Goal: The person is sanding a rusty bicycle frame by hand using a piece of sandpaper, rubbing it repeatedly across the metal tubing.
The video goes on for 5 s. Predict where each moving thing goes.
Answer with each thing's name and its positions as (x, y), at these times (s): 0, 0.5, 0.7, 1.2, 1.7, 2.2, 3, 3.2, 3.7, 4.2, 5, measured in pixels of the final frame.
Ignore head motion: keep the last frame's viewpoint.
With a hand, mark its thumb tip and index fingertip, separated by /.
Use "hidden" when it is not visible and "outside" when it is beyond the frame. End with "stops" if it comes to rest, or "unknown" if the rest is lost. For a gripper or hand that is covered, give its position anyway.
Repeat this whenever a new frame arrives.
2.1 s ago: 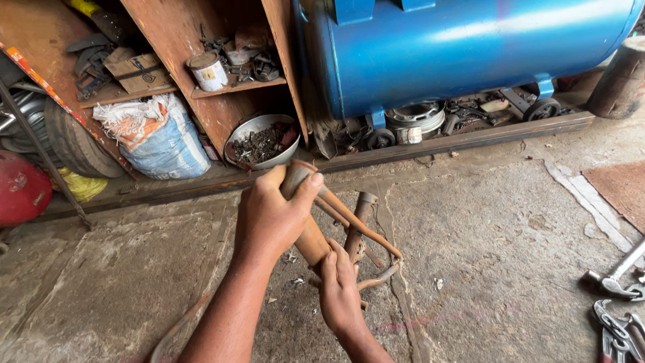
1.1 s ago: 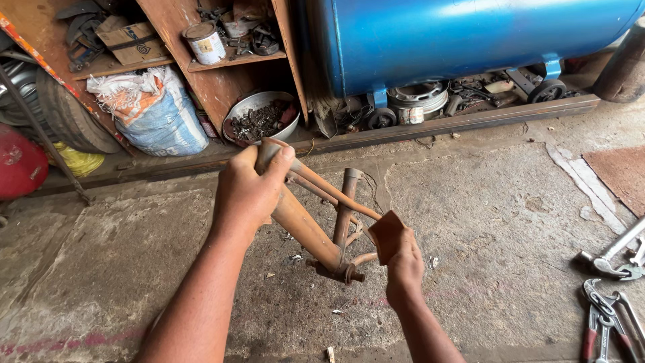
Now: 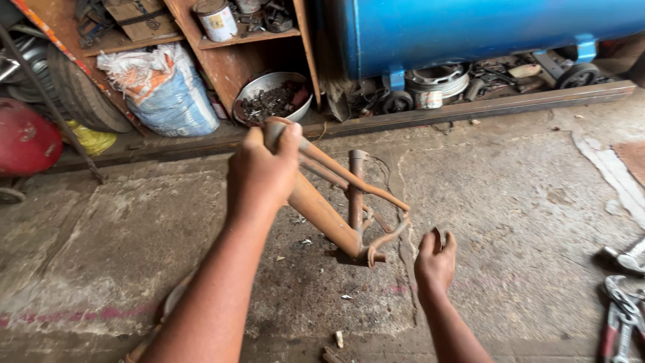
rusty bicycle frame: (328, 202) (322, 197) (318, 194) (316, 188) (290, 196) (291, 190) (311, 186) (314, 183) (311, 180) (306, 187) (306, 183)
reddish-brown sandpaper: (439, 238) (424, 262) stops
short metal tube: (331, 356) (331, 356) (331, 356) (420, 247) stops
small rusty scraper blade: hidden hidden hidden hidden hidden hidden hidden hidden (441, 212) (333, 217) (331, 215)
left hand: (296, 129)/(283, 152) (281, 125)/(264, 139) (268, 124)/(253, 140) (263, 115)/(260, 122) (208, 146)/(217, 158) (216, 133)/(223, 142) (249, 123)/(251, 128) (254, 118)/(255, 124) (248, 118)/(249, 124) stops
right hand: (423, 234)/(448, 231) (355, 327)/(358, 317) (383, 311)/(378, 307) (417, 256)/(425, 246) (379, 244)/(377, 228) (393, 250)/(393, 246) (392, 259)/(398, 255) (402, 255)/(400, 258) (436, 214)/(434, 208) (337, 223)/(331, 205) (336, 219)/(336, 213)

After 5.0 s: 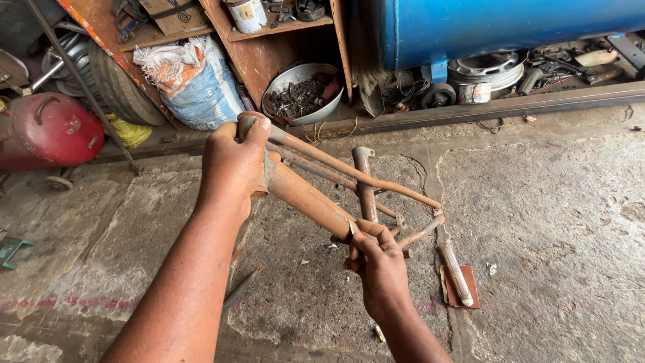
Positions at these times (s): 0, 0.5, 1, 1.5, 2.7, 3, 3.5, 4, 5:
rusty bicycle frame: (324, 197) (325, 198) (328, 199) (330, 198) (323, 202) (322, 199) (330, 198) (348, 193) (316, 204)
reddish-brown sandpaper: (462, 287) (462, 287) (462, 287) (462, 287) (462, 287) (462, 287) (462, 287) (460, 280) (367, 218)
small rusty scraper blade: (353, 229) (355, 231) (356, 233) (365, 234) (355, 228) (356, 226) (494, 238) (496, 289) (496, 289)
left hand: (265, 121)/(264, 131) (267, 123)/(263, 132) (272, 123)/(267, 131) (272, 120)/(267, 130) (262, 127)/(258, 137) (261, 127)/(256, 138) (265, 120)/(263, 126) (294, 111)/(287, 124) (265, 123)/(272, 136)
right hand: (359, 235)/(359, 226) (359, 236)/(359, 227) (360, 237)/(360, 227) (363, 234)/(364, 226) (358, 229)/(351, 227) (356, 230)/(349, 225) (481, 243)/(485, 238) (450, 297)/(475, 294) (391, 216)/(396, 195)

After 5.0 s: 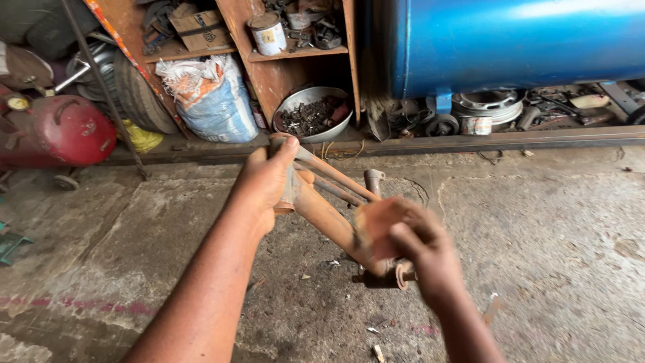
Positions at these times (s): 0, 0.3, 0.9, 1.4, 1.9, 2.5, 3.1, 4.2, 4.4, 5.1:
rusty bicycle frame: (333, 214) (327, 227) (342, 270) (346, 259) (345, 261) (353, 264) (361, 266) (365, 272) (375, 267) (362, 265)
reddish-brown sandpaper: (381, 228) (347, 264) (383, 315) (373, 277) (368, 279) (371, 286) (412, 295) (403, 306) (350, 274) (327, 266)
left hand: (293, 138)/(295, 151) (280, 167)/(284, 175) (307, 225)/(288, 206) (312, 217)/(292, 200) (309, 218)/(289, 202) (324, 219)/(304, 201) (320, 223)/(299, 206) (332, 233)/(309, 218) (329, 229)/(307, 217) (318, 223)/(299, 208)
right hand: (399, 229)/(403, 210) (338, 280)/(361, 234) (372, 298)/(374, 267) (362, 290)/(377, 262) (362, 291)/(370, 258) (348, 302)/(355, 264) (391, 283)/(378, 270) (372, 291)/(368, 264) (338, 297)/(339, 258) (317, 297)/(324, 258)

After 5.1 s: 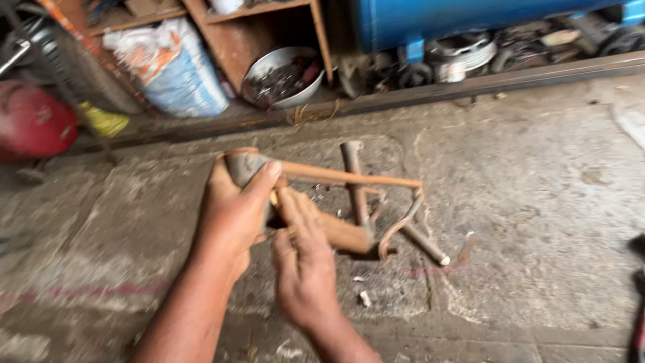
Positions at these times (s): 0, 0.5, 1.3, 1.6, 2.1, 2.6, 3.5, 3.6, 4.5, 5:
rusty bicycle frame: (324, 207) (323, 208) (325, 207) (331, 206) (331, 198) (320, 201) (325, 224) (332, 218) (327, 210) (330, 210)
reddish-brown sandpaper: (278, 202) (332, 222) (283, 208) (284, 194) (294, 198) (317, 216) (339, 240) (306, 234) (341, 235) (346, 232)
left hand: (274, 169)/(257, 159) (287, 171)/(264, 161) (255, 149)/(269, 164) (265, 151)/(282, 162) (251, 143)/(275, 165) (258, 142)/(270, 158) (304, 193)/(282, 180) (307, 196)/(283, 181) (312, 181)/(287, 177) (316, 172)/(289, 170)
right hand: (285, 243)/(289, 205) (332, 230)/(328, 207) (294, 234)/(297, 195) (290, 230)/(288, 189) (297, 219)/(291, 190) (323, 231)/(323, 203) (334, 234)/(327, 226) (303, 239)/(298, 225) (335, 236)/(331, 216) (346, 240)/(344, 221)

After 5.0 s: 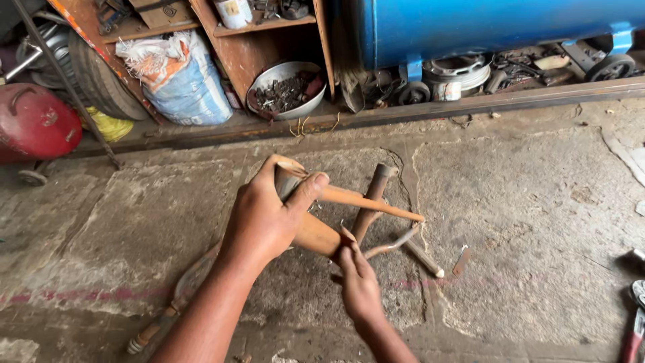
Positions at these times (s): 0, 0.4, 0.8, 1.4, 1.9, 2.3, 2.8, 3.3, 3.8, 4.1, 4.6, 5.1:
rusty bicycle frame: (335, 217) (344, 222) (340, 208) (310, 248) (302, 264) (289, 257) (286, 245) (285, 247) (294, 248) (286, 246) (285, 264) (276, 248)
reddish-brown sandpaper: (346, 240) (338, 236) (315, 225) (264, 254) (278, 264) (268, 260) (301, 261) (304, 262) (259, 236) (305, 252) (240, 272) (263, 248)
left hand: (323, 181)/(296, 177) (321, 188)/(305, 200) (312, 165)/(292, 182) (259, 202)/(243, 190) (271, 219)/(249, 212) (240, 203)/(233, 207) (240, 184)/(229, 194) (245, 187)/(227, 195) (242, 188)/(226, 192) (238, 194)/(225, 197) (210, 207)/(205, 215) (177, 201)/(190, 214)
right hand: (345, 247)/(343, 229) (335, 245)/(333, 227) (298, 250)/(317, 210) (244, 274)/(256, 226) (277, 266)/(267, 238) (274, 280)/(267, 243) (309, 266)/(302, 238) (311, 260)/(304, 237) (265, 251)/(264, 222) (301, 254)/(298, 234) (240, 303)/(249, 261) (270, 274)/(259, 278)

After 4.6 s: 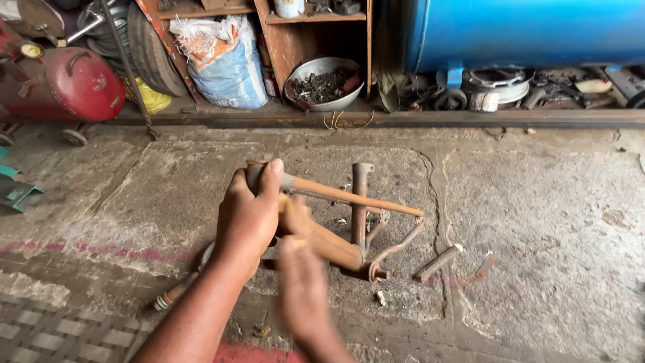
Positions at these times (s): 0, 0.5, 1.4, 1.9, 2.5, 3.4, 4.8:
rusty bicycle frame: (331, 220) (320, 208) (324, 193) (299, 186) (282, 206) (278, 198) (309, 196)
reddish-brown sandpaper: (290, 222) (303, 210) (328, 211) (322, 202) (308, 187) (293, 210) (277, 217)
left hand: (277, 157)/(262, 169) (243, 150)/(247, 167) (284, 131)/(276, 105) (308, 171)/(283, 149) (232, 133)/(240, 125) (240, 129)/(246, 123) (266, 119)/(260, 116)
right hand: (289, 247)/(297, 214) (309, 232)/(295, 237) (307, 224)/(321, 179) (305, 221)/(303, 173) (327, 194)/(310, 177) (264, 246)/(291, 187) (260, 233)/(284, 152)

